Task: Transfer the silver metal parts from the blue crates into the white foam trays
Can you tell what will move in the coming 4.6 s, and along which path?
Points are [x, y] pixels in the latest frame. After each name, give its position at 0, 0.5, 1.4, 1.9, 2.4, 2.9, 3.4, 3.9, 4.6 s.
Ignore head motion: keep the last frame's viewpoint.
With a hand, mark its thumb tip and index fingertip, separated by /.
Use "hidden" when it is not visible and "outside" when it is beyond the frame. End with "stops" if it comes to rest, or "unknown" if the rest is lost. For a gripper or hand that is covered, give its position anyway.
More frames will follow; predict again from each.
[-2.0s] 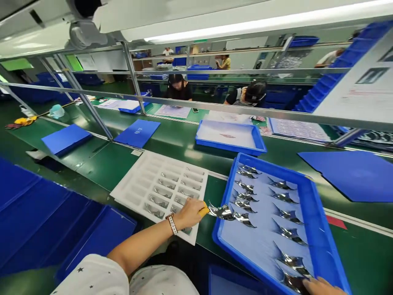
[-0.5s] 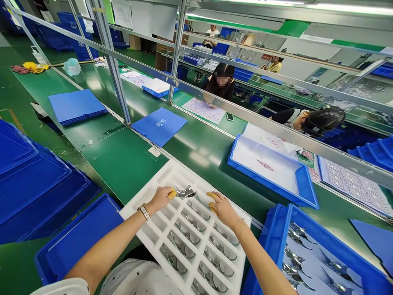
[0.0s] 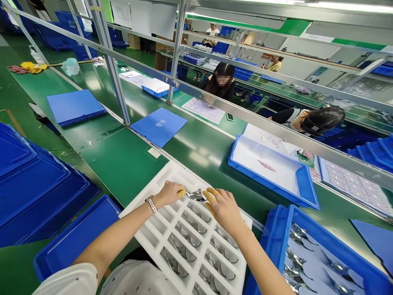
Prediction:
curved silver metal part: [196, 195] [207, 195] stops
curved silver metal part: outside outside outside outside [199, 214] [148, 193] [152, 196] [153, 198] [152, 199]
curved silver metal part: outside outside outside outside [194, 284] [140, 239] [140, 231] [143, 230] [143, 230]
left hand: [181, 192]/[179, 198] [185, 188]/[189, 185] [221, 218]/[224, 215] outside [190, 224]/[190, 221] [140, 201]/[143, 200] [141, 204]/[143, 204] stops
right hand: [209, 201]/[203, 195] [220, 201]/[216, 201] outside unknown

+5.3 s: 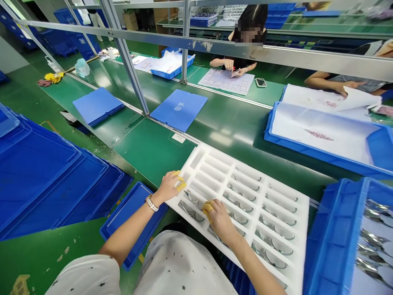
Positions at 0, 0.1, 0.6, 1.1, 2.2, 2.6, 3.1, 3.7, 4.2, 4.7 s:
curved silver metal part: [195, 199] [196, 201] [200, 206] stops
curved silver metal part: [385, 274] [385, 274] [385, 274] [385, 274] [294, 205] [182, 173] [198, 176] [207, 181] [210, 187] [211, 187]
curved silver metal part: outside outside outside outside [326, 233] [202, 191] [202, 192] [206, 196] stops
left hand: [184, 185]/[184, 183] [182, 183]/[183, 176] [176, 184]/[179, 173] [195, 172]/[195, 164] [277, 210]/[277, 209] [176, 181]/[178, 181] [186, 179]/[188, 180] [193, 180]/[194, 183] [201, 175]/[200, 177] [193, 171]/[198, 164]
right hand: [212, 212]/[205, 214] [213, 212]/[206, 214] [206, 208]/[201, 210] [376, 284]/[360, 265] [333, 263]/[322, 251] [216, 198]/[210, 199] [218, 198]/[210, 202] [227, 196]/[218, 190] [226, 194]/[220, 196] [220, 191]/[214, 192]

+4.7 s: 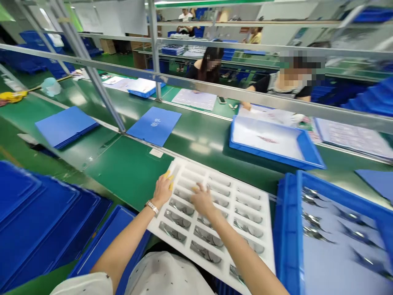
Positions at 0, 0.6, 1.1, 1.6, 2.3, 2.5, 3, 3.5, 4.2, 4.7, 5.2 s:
curved silver metal part: [317, 234] [317, 234] [323, 239] [235, 185] [174, 178] [177, 179] [193, 178] [191, 179] [190, 179] [190, 178] hidden
curved silver metal part: [375, 265] [375, 265] [373, 266] [280, 226] [190, 186] stops
curved silver metal part: [314, 221] [314, 221] [314, 221] [314, 221] [314, 221] [314, 221] [314, 221] [314, 221] [314, 221] [321, 226] [222, 167]
left hand: [169, 184]/[173, 177] [238, 191]/[237, 188] [313, 234]/[307, 231] [228, 191]/[228, 191] [168, 186]/[170, 188] [168, 187]/[171, 188] [184, 172]/[184, 173] [175, 173]/[177, 168] [238, 178]/[239, 174] [316, 217]/[310, 213] [214, 172]/[216, 174]
right hand: [194, 200]/[190, 202] outside outside/[392, 281] unknown

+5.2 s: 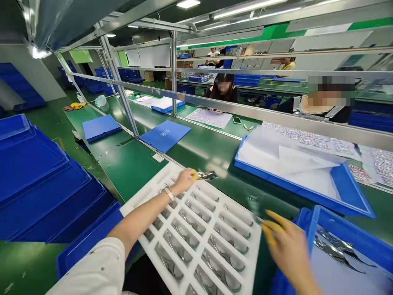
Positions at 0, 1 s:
curved silver metal part: [208, 175] [167, 177]
left hand: [197, 177]/[199, 180] [160, 175]/[161, 178]

